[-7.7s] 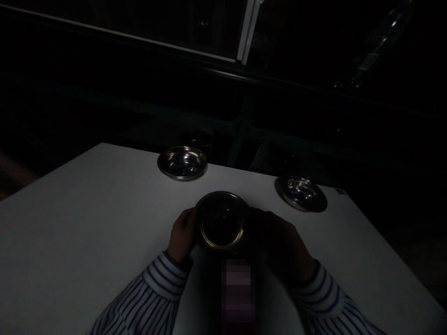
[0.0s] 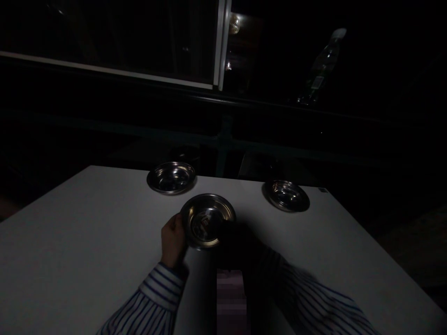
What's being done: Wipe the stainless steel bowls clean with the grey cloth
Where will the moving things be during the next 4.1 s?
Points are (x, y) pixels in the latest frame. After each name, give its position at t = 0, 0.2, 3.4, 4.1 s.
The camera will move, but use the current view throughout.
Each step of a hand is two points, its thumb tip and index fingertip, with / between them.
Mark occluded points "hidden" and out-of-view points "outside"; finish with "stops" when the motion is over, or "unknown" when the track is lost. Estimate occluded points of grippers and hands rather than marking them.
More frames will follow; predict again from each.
grey cloth: hidden (238, 237) (271, 267) hidden
left hand: (182, 215)/(188, 216) (184, 213)/(189, 215) (184, 210)/(195, 223) (188, 211)/(197, 218)

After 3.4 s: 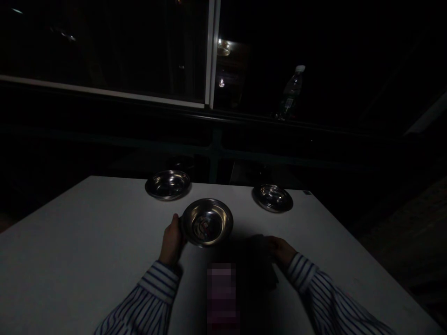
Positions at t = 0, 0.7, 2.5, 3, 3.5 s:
stainless steel bowl: (207, 222) (207, 220) (230, 198) (231, 197) (243, 197)
grey cloth: (257, 261) hidden hidden hidden (273, 262)
left hand: (179, 212)/(189, 225) (183, 212)/(191, 220) (217, 193)/(221, 198) (215, 193)/(218, 199) (244, 177)/(241, 186)
right hand: (263, 247)/(257, 242) (231, 220)/(229, 226) (243, 197)/(240, 192) unknown

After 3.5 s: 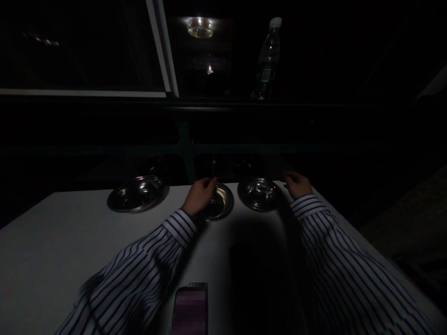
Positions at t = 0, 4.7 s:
stack of stainless steel bowls: (260, 194) (210, 201)
left hand: (216, 178)/(216, 188) (188, 196)/(192, 203)
right hand: (282, 177)/(278, 175) (234, 197)/(231, 200)

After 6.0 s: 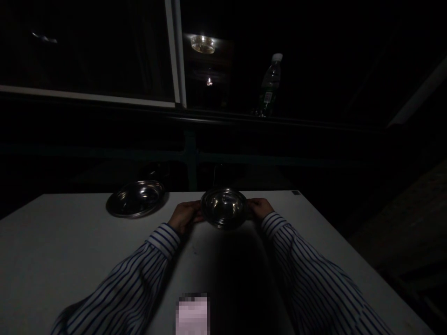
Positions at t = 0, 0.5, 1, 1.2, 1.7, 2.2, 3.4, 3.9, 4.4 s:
grey cloth: hidden hidden (256, 274) (256, 274) (252, 278) (245, 274) (261, 291) stops
stack of stainless steel bowls: (225, 207) (258, 201) (266, 200) stops
smartphone with lit screen: (193, 316) (193, 316) (193, 316) (193, 316) (193, 316) (193, 316) (193, 316) outside outside
left hand: (202, 205)/(207, 203) (240, 199)/(242, 197) (249, 198)/(250, 198) (245, 200)/(244, 203) (243, 263)/(241, 260) (239, 256)/(232, 249) (179, 303)/(181, 292) (182, 321)/(192, 302) (136, 276)/(145, 287)

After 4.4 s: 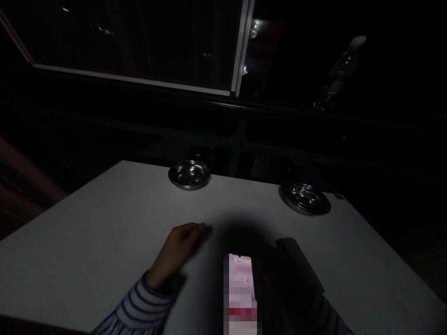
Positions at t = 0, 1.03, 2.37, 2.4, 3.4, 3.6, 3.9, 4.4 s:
grey cloth: (299, 265) (299, 265) (299, 265) (299, 265) (299, 265) (299, 265) (299, 265) (292, 245)
stainless steel bowl: (189, 174) (190, 176) (191, 162) (192, 161) (246, 212) (248, 212) (249, 210) (256, 207)
left hand: (208, 225)/(210, 236) (169, 173)/(172, 175) (170, 164)/(169, 163) (170, 163)/(170, 162) (227, 209)/(228, 205) (229, 210)/(230, 207) (231, 207)/(230, 205) (263, 215)/(263, 211)
right hand: (257, 262)/(252, 250) (213, 172)/(209, 173) (215, 160)/(216, 160) (216, 160)/(218, 160) (271, 215)/(267, 214) (280, 222)/(274, 217) (294, 240)/(288, 235) (292, 225)/(287, 217)

